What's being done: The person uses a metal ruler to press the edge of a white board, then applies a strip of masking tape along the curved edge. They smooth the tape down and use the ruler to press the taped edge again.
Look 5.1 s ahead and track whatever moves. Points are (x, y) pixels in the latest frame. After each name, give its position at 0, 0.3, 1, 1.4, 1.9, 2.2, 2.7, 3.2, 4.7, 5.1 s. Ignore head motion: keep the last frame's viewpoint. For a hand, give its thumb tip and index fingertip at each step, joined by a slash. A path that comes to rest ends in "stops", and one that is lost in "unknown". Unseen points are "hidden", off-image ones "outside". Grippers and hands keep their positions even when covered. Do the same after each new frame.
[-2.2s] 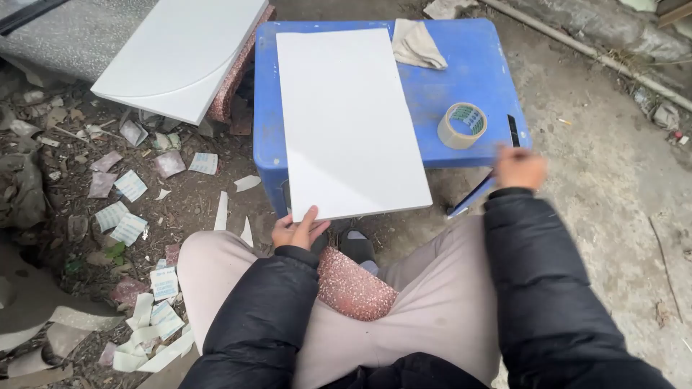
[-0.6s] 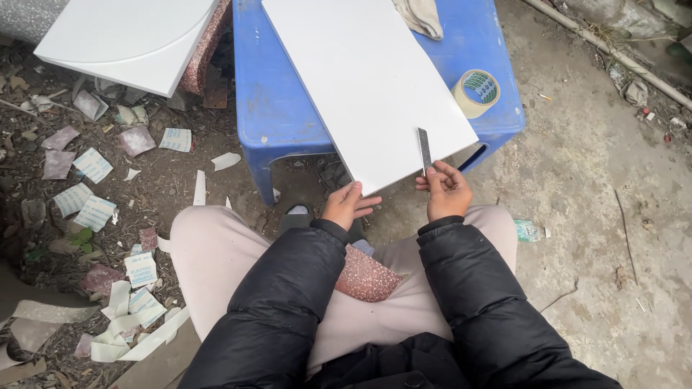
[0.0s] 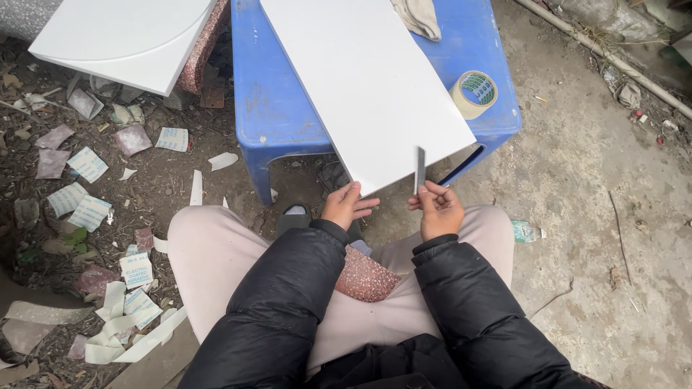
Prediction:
white rectangular board: (361, 70) (361, 70) (361, 70) (361, 71) (361, 73) (361, 73) (360, 72) (358, 74) (377, 70) (377, 70)
thin dark metal ruler blade: (419, 170) (419, 157) (407, 168) (418, 165) (409, 174) (391, 176) (391, 173) (399, 166) (402, 185) (398, 185)
left hand: (357, 184)/(354, 183) (358, 185)/(355, 184) (358, 185)/(356, 184) (358, 184)/(355, 184) (356, 186)/(357, 188) (356, 184)/(358, 186) (350, 182)/(355, 183) (330, 174)/(354, 181) (297, 210)/(299, 177) (361, 196)/(358, 195)
right hand: (421, 187)/(426, 184) (421, 176)/(425, 173) (410, 187)/(414, 183) (419, 183)/(423, 180) (414, 194)/(416, 189) (395, 196)/(399, 192) (396, 191)/(400, 188) (402, 186)/(405, 182) (405, 205)/(408, 201) (403, 204)/(406, 200)

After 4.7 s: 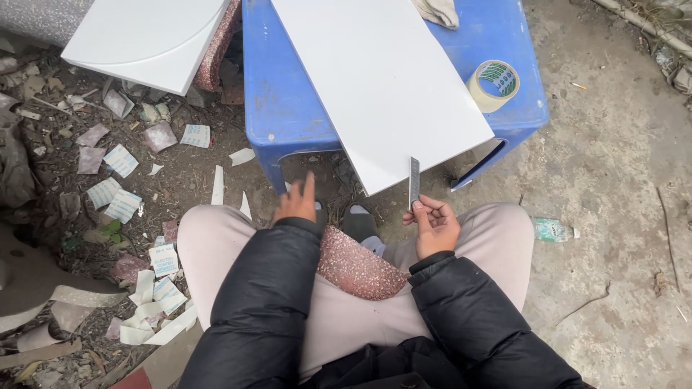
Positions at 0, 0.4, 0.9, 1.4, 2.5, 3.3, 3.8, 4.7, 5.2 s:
white rectangular board: (372, 61) (372, 61) (372, 61) (375, 74) (365, 65) (363, 60) (366, 60) (352, 71) (350, 71)
thin dark metal ruler blade: (414, 183) (411, 183) (468, 152) (493, 155) (455, 162) (518, 138) (528, 119) (428, 164) (417, 167)
left hand: (309, 207)/(311, 174) (370, 194)/(367, 194) (331, 192)/(317, 206) (352, 181)/(341, 174) (409, 168)/(400, 178) (453, 156)/(444, 172) (419, 167)/(409, 176) (329, 173)/(331, 182) (332, 171)/(335, 181)
right hand: (417, 203)/(420, 199) (415, 203)/(418, 198) (472, 169)/(483, 161) (491, 175)/(501, 170) (457, 182)/(465, 175) (511, 159)/(520, 157) (527, 136)/(538, 134) (429, 184)/(434, 178) (419, 187)/(423, 183)

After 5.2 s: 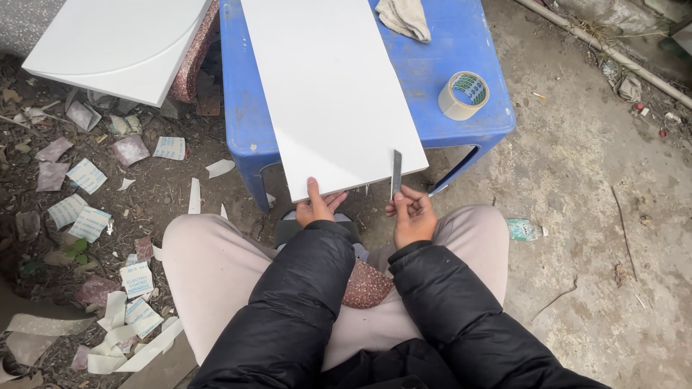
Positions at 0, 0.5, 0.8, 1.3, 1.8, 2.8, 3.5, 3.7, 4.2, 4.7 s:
thin dark metal ruler blade: (396, 174) (386, 178) (413, 163) (355, 191) (336, 193) (486, 116) stops
left hand: (312, 181)/(315, 190) (311, 182)/(316, 191) (312, 180)/(317, 190) (297, 181)/(310, 190) (249, 201)/(277, 188) (349, 183)/(348, 190) (338, 181)/(350, 199) (327, 179)/(339, 197) (331, 183)/(330, 197) (334, 183)/(327, 194)
right hand: (398, 194)/(402, 189) (388, 196)/(392, 191) (414, 180)/(419, 175) (363, 209)/(364, 203) (346, 211)/(347, 205) (484, 127)/(490, 133) (447, 154)/(413, 168) (442, 155)/(413, 166) (444, 170)/(403, 181) (436, 167)/(389, 185)

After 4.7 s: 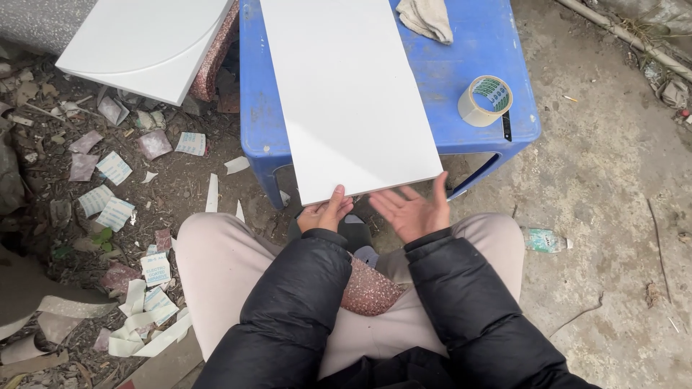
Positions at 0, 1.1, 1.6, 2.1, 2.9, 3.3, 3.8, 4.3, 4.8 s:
white rectangular board: (347, 82) (346, 81) (344, 78) (342, 76) (332, 91) (285, 129) (253, 132) (301, 162) (349, 178)
left hand: (343, 185)/(337, 196) (336, 194)/(291, 178) (315, 198)/(291, 178) (300, 196)/(294, 175) (288, 201)/(269, 188) (281, 202)/(271, 201) (262, 198)/(247, 193) (208, 205)/(221, 197) (257, 189)/(262, 185)
right hand: (448, 174)/(401, 190) (422, 181)/(438, 160) (429, 168)/(437, 158) (436, 158)/(435, 155) (406, 155)/(407, 163) (320, 214)/(323, 222) (326, 127)/(319, 121) (332, 197)/(353, 165) (357, 219)/(365, 195)

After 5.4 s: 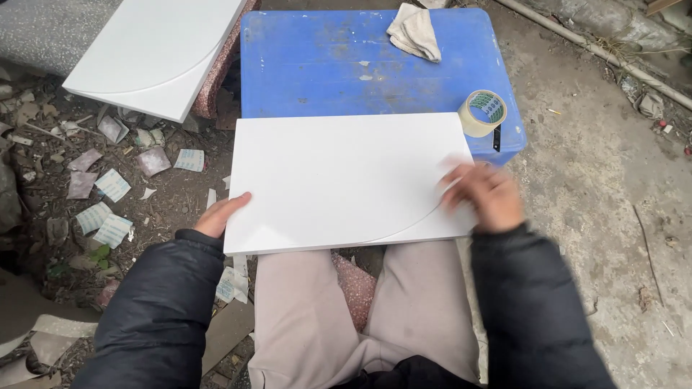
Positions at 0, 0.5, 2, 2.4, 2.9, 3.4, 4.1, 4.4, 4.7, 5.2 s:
masking tape roll with green core: (482, 113) (493, 96) (365, 225) (359, 233) (363, 240) (390, 242) (402, 227) (409, 232) (411, 226) (428, 206)
strip of masking tape: hidden hidden hidden hidden hidden (326, 235) (263, 233) (264, 236) (276, 252) (274, 233)
left hand: (255, 194)/(253, 198) (216, 183)/(192, 167) (337, 217)/(321, 201) (325, 214)/(323, 218) (340, 221)/(324, 222) (294, 216)/(285, 213) (138, 223)/(129, 219) (131, 226)/(121, 222) (146, 259)/(137, 258) (124, 243)/(122, 240)
right hand: (461, 174)/(446, 177) (489, 118)/(499, 107) (357, 247)/(366, 237) (352, 247)/(369, 241) (348, 248)/(366, 247) (368, 243)/(396, 246) (376, 219)/(418, 226) (395, 219)/(419, 231) (387, 220)/(422, 229) (408, 193)/(434, 203)

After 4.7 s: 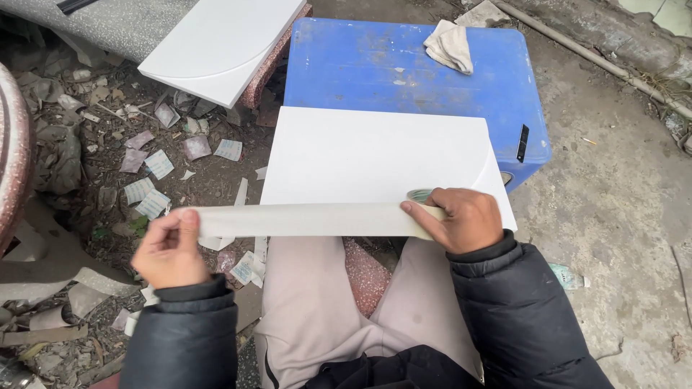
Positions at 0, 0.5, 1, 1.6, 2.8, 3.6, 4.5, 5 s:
masking tape roll with green core: (429, 213) (448, 196) (456, 188) (580, 100) outside (624, 100) (499, 101) (513, 85)
strip of masking tape: (303, 220) (305, 200) (299, 193) (344, 109) (532, 200) hidden (334, 154) (352, 216)
left hand: (191, 211)/(184, 209) (180, 189)/(177, 188) (165, 177)/(159, 175) (193, 96)/(132, 70) (605, 95)/(612, 98) (592, 90)/(590, 94) (383, 65)/outside (420, 199)/(482, 144)
right hand: (407, 205)/(440, 219) (430, 182)/(454, 195) (437, 181)/(460, 193) (539, 101)/(567, 125) (619, 73)/(649, 107) (611, 92)/(622, 97) (493, 105)/(501, 100) (474, 161)/(463, 105)

